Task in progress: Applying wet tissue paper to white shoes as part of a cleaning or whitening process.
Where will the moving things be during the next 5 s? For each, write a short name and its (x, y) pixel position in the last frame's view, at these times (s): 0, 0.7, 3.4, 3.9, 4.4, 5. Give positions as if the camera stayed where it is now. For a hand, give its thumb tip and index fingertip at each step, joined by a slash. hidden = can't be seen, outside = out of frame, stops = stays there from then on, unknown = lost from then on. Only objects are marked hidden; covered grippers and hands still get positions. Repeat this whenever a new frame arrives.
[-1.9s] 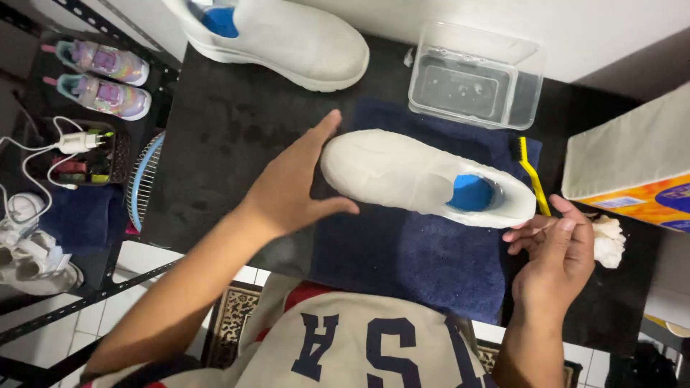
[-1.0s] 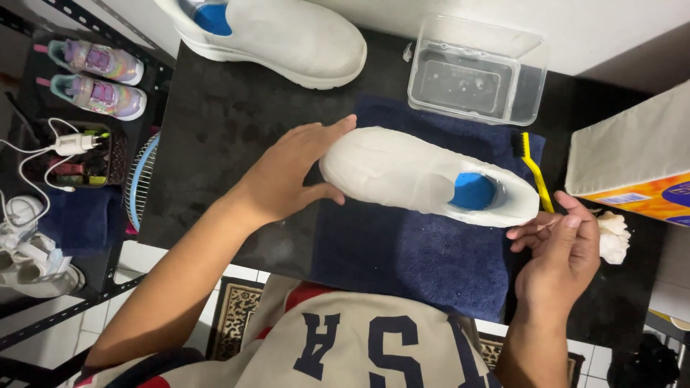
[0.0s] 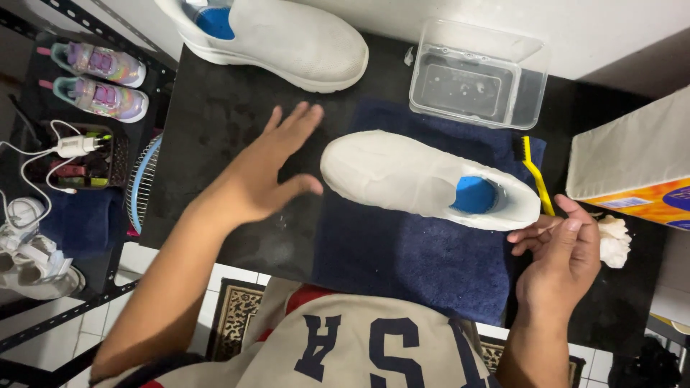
white tissue sheet: hidden hidden hidden hidden (641, 132) (591, 94)
left hand: (326, 185)/(320, 110) (360, 233)/(307, 136) outside unknown

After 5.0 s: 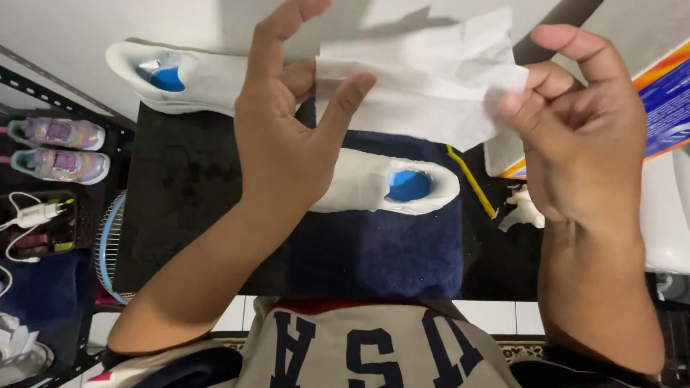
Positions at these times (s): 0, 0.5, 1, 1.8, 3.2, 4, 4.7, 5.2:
white tissue sheet: (420, 84) (428, 111) (417, 109) (365, 79) (350, 89) (355, 92) (384, 100) (389, 90)
left hand: (369, 77)/(325, 11) (349, 96)/(350, 88) (347, 65)/(343, 73) (323, 31)/(317, 42) (320, 56)/(312, 41) (276, 16)/(259, 5) outside outside/(136, 14)
right hand: (501, 98)/(538, 42) (508, 91)/(518, 84) (511, 63)/(506, 72) (397, 76)/(408, 75) (374, 93)/(385, 97) (386, 94)/(389, 95) (424, 82)/(417, 81) (411, 60)/(414, 58)

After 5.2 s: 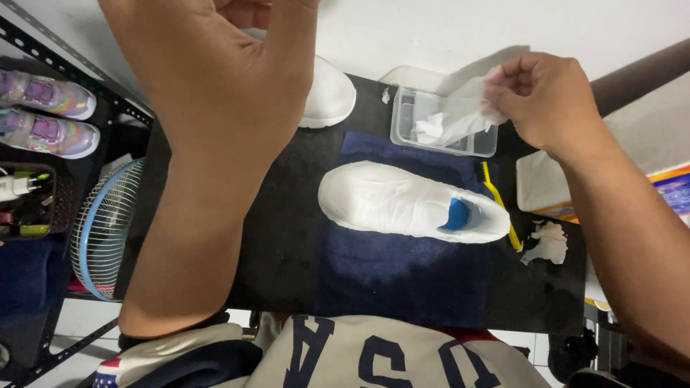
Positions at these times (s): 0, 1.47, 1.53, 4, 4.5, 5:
white tissue sheet: (455, 114) (474, 102) (484, 93) hidden hidden (515, 98)
left hand: outside/(289, 15) outside/(316, 30) outside/(335, 28) (374, 246)/(368, 228) (378, 251)/(376, 240) (381, 250)/(379, 244)
right hand: (487, 89)/(490, 88) (512, 73)/(510, 71) (521, 65)/(522, 60) unknown

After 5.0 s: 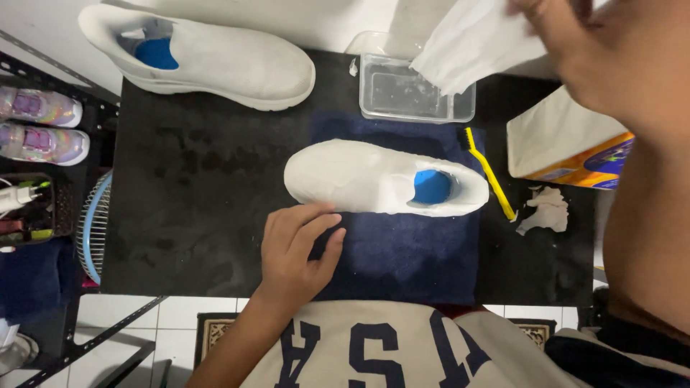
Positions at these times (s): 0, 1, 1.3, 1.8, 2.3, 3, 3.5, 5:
white tissue sheet: (474, 45) (460, 242) (475, 262) (457, 240) (420, 197) (405, 218) (410, 202) (417, 196)
left hand: (340, 228)/(337, 221) (413, 262)/(403, 228) (409, 256)/(410, 249) (387, 245)/(392, 242) (376, 227)/(376, 223) (371, 227)/(367, 220) (396, 232)/(367, 206) (416, 166)/(428, 159)
right hand: outside/(523, 16) (532, 250)/(504, 229) (548, 272)/(533, 253) (522, 243)/(514, 227) (444, 179)/(428, 172) (440, 225)/(427, 217) (425, 185)/(416, 182) (450, 169)/(436, 145)

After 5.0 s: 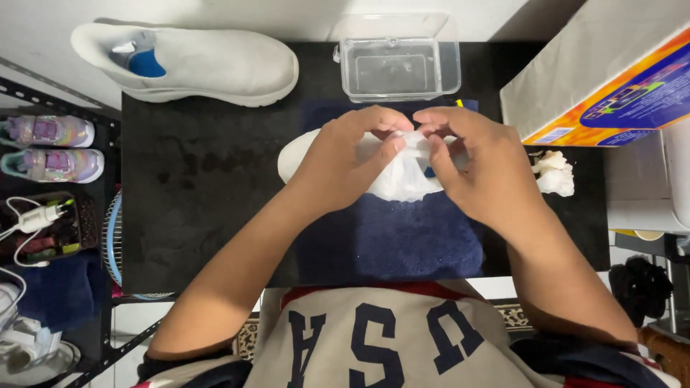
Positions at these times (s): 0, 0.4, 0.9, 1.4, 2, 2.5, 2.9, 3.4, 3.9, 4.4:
white tissue sheet: (403, 169) (408, 173) (415, 176) (405, 180) (418, 183) (413, 187) (408, 187) (411, 184) (421, 187) (398, 169)
left hand: (398, 139)/(410, 132) (393, 144)/(421, 145) (403, 164)/(407, 160) (396, 173)/(407, 153) (409, 175)/(404, 163) (417, 209)/(392, 166) (417, 220)/(394, 167) (415, 222)/(400, 159) (414, 208)/(396, 171) (403, 214)/(390, 171)
right hand: (433, 139)/(417, 117) (492, 143)/(466, 130) (446, 152)/(446, 97) (417, 162)/(404, 110) (420, 162)/(399, 104) (466, 176)/(436, 164) (418, 201)/(408, 178) (427, 205)/(424, 168) (423, 135)/(427, 139) (409, 170)/(405, 122)

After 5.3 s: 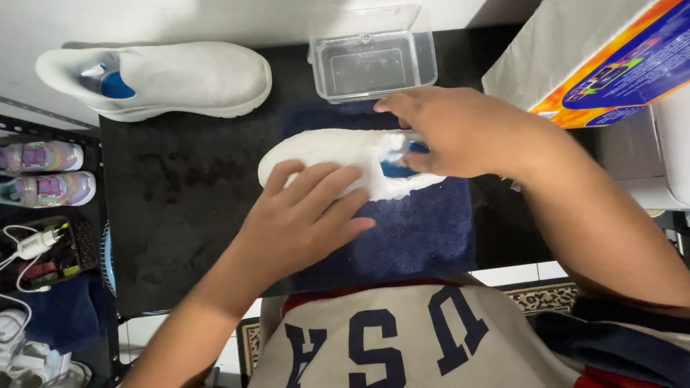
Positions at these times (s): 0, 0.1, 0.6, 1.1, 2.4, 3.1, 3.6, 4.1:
white slip-on shoe covered in tissue: (361, 163) (361, 163) (361, 163) (361, 163) (361, 163) (347, 158) (312, 118) (315, 146)
white tissue sheet: (374, 170) (386, 181) (386, 181) (386, 181) (386, 181) (403, 152) (353, 99) (361, 128)
left hand: (375, 224)/(366, 194) (398, 219)/(376, 176) (404, 188)/(383, 143) (392, 150)/(395, 132) (349, 227)/(333, 126) (271, 235)/(231, 128) (342, 163)/(293, 115) (359, 190)/(310, 139)
right hand: (407, 157)/(389, 109) (416, 139)/(387, 101) (419, 185)/(404, 176) (498, 173)/(466, 161) (423, 206)/(464, 137) (437, 199)/(464, 113) (446, 151)/(491, 71) (397, 159)/(393, 184)

